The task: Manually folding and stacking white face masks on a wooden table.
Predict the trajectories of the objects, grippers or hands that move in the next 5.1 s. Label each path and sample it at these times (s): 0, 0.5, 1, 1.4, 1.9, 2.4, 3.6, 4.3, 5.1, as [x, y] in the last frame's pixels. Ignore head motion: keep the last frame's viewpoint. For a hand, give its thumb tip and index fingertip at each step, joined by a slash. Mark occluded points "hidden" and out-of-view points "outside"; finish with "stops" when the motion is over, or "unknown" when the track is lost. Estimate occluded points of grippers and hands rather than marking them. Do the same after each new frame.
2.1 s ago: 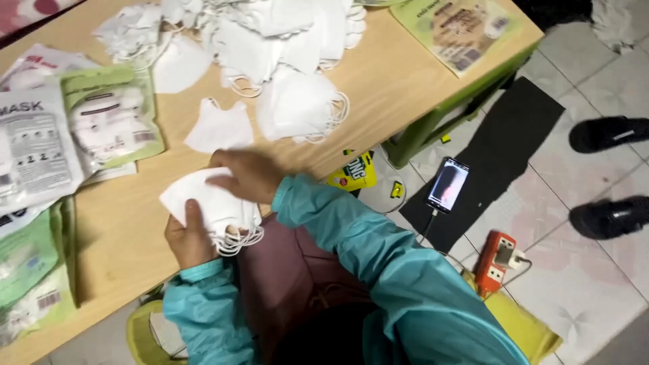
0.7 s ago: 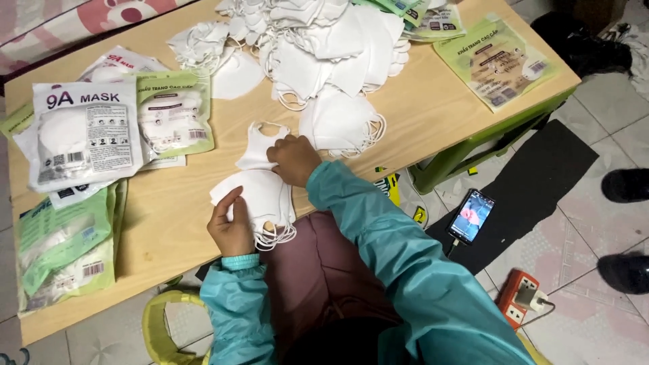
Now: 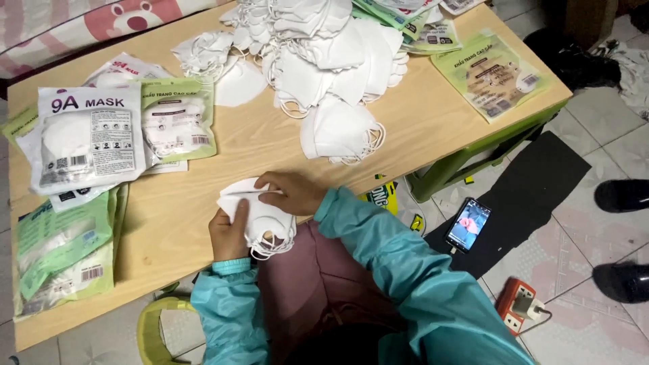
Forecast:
stack of white face masks: [256, 216] [271, 203] [270, 206] [277, 195] [278, 195] [276, 195] [272, 187] [269, 196] [275, 203]
white folded face mask: [259, 211] [270, 197] hidden hidden hidden hidden hidden hidden hidden
white folded face mask: [341, 130] [335, 128] [290, 168] [279, 185] [278, 186] hidden hidden hidden hidden
white folded face mask: hidden hidden [336, 124] [336, 124] [337, 123] [276, 184] hidden hidden hidden
left hand: [243, 203]/[244, 201] [257, 196]/[220, 177] [238, 189]/[257, 181] [260, 193]/[249, 176] [260, 192]/[261, 183] [263, 190]/[259, 186] [233, 188]/[249, 187] [253, 191]/[247, 187] [257, 194]/[245, 198]
right hand: [263, 198]/[256, 187] [334, 143]/[333, 131] [320, 155]/[314, 153] [319, 154]/[322, 133] [341, 129]/[337, 126] [301, 170]/[298, 159] [291, 165]/[289, 161] [319, 144]/[317, 145] [271, 216]/[264, 197]

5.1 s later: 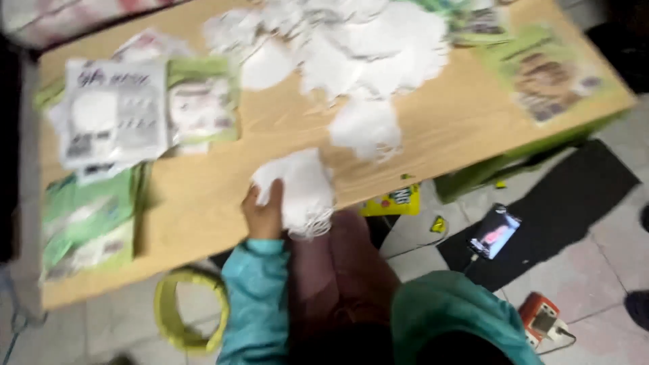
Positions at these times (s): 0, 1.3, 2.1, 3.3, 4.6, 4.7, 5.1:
stack of white face masks: [297, 191] [303, 211] [296, 187] [279, 170] [283, 174] stops
left hand: [280, 180]/[268, 182] [289, 195]/[259, 169] [300, 200]/[278, 168] [268, 167]/[261, 159] [259, 170]/[265, 161] stops
right hand: [295, 213]/[289, 193] [308, 203]/[318, 151] [296, 194]/[300, 144] [317, 163]/[317, 141] [322, 169]/[313, 158] [318, 172]/[312, 160] [326, 167]/[316, 158]

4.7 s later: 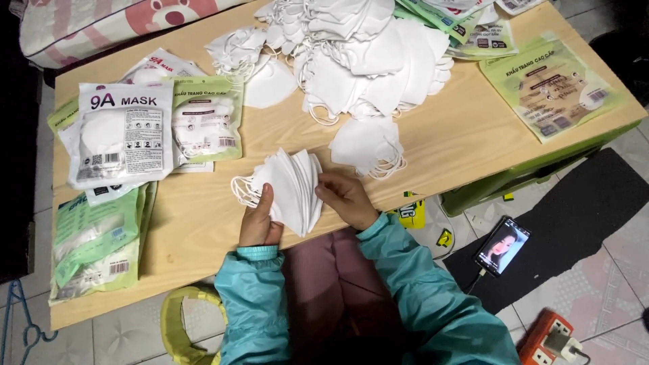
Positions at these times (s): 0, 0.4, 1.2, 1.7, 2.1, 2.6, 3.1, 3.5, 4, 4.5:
stack of white face masks: [287, 190] [289, 191] [291, 194] [291, 194] [292, 195] [296, 196] [296, 196] [297, 196] [301, 193] [289, 183]
left hand: [265, 187]/[271, 177] [267, 188]/[273, 178] [268, 190]/[271, 181] [270, 189]/[273, 181] [270, 189]/[274, 182] [277, 189]/[279, 180] [276, 189]/[278, 181] [276, 189]/[278, 182] [284, 192]/[276, 182] [289, 199]/[261, 165]
right hand: [321, 188]/[315, 175] [329, 183]/[319, 173] [322, 188]/[317, 172] [320, 193]/[317, 174] [327, 185]/[317, 172] [326, 185]/[319, 169] [324, 187]/[319, 163] [324, 189]/[321, 163] [321, 191]/[331, 151] [319, 188]/[323, 146]

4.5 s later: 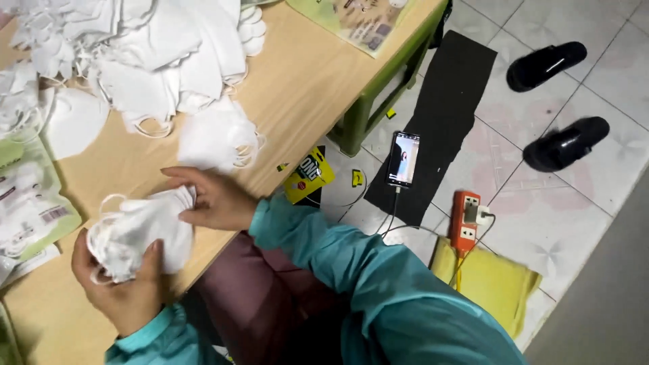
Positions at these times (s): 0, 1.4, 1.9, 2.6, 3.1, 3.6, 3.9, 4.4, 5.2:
stack of white face masks: [144, 233] [106, 241] [107, 240] [105, 238] [103, 239] outside [90, 283] [192, 182] [165, 244]
light green mask pouch: [355, 15] [355, 15] [355, 15] [357, 9] outside [114, 286] [138, 243] [126, 279] [108, 282]
left hand: [154, 250]/[88, 234] [131, 246]/[126, 248] [128, 245]/[111, 245] [125, 241]/[105, 242] [125, 247]/[105, 244] [4, 362]/outside [117, 290]/[118, 295] [191, 237]/[140, 226] [146, 254]/[143, 254]
right hand: [188, 218]/[166, 173] [183, 203]/[172, 174] [362, 64]/[371, 31] [359, 55]/[384, 14] [353, 23]/[351, 9] [44, 280]/[46, 212] [96, 284]/[103, 255] [207, 181]/[204, 159] [176, 239]/[178, 205]

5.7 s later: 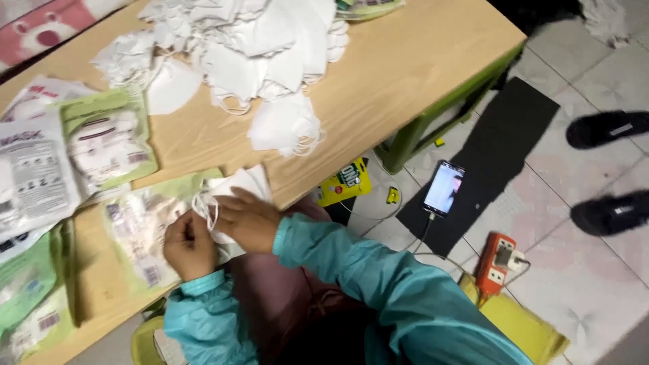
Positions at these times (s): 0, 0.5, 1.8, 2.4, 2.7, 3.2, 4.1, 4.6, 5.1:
stack of white face masks: [235, 203] [238, 200] [235, 217] [234, 222] [231, 222] [178, 217] [219, 250] [159, 268] hidden
light green mask pouch: [157, 228] [152, 228] [159, 221] [169, 214] [168, 215] [176, 214] [242, 241] [183, 249] outside
left hand: [197, 217]/[194, 214] [208, 217]/[197, 212] [212, 219]/[203, 209] [219, 219]/[210, 207] [222, 218]/[214, 207] [238, 223]/[233, 208] [205, 270]/[162, 244] [158, 287]/[151, 290] outside
right hand: [220, 229]/[211, 220] [227, 217]/[218, 201] [242, 210]/[248, 179] [235, 220]/[233, 203] [234, 220]/[230, 207] [238, 220]/[228, 207] [241, 238]/[229, 228] [243, 226]/[231, 217] [253, 231]/[241, 220]

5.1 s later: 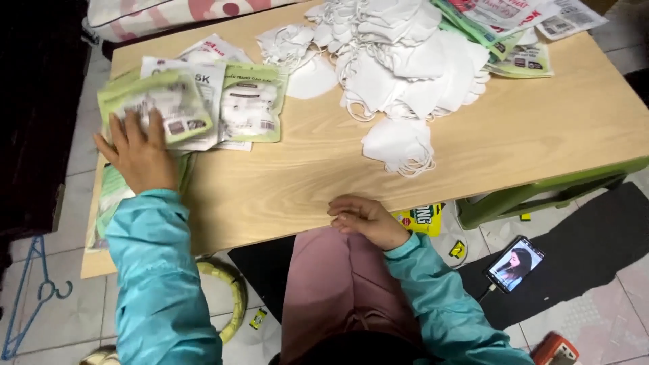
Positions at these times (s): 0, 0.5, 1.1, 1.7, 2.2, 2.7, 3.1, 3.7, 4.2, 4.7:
white folded face mask: [398, 144] [395, 139] [339, 169] [349, 177] hidden hidden hidden hidden hidden hidden
white folded face mask: hidden hidden [401, 140] [402, 136] [354, 178] [358, 174] hidden hidden hidden hidden
white folded face mask: hidden hidden hidden hidden [407, 139] [404, 131] [354, 171] [351, 176] hidden hidden
white folded face mask: hidden hidden hidden hidden hidden hidden [413, 137] [394, 134] [352, 175] [349, 180]
left hand: [156, 132]/[155, 111] [272, 176]/[257, 153] [324, 177]/[321, 162] [324, 179]/[327, 169] [325, 178]/[318, 162] [325, 171]/[326, 163] [325, 170]/[325, 171] [324, 174]/[324, 168] [328, 178]/[321, 166] [328, 181]/[317, 164]
right hand: [342, 219]/[332, 205] [377, 168]/[385, 144] [337, 191]/[336, 188] [392, 149]/[391, 148] [369, 166]/[370, 161] [389, 146]/[389, 146] [349, 193]/[351, 186] [385, 154]/[383, 149] [359, 154]/[361, 139] [375, 92]/[384, 98]

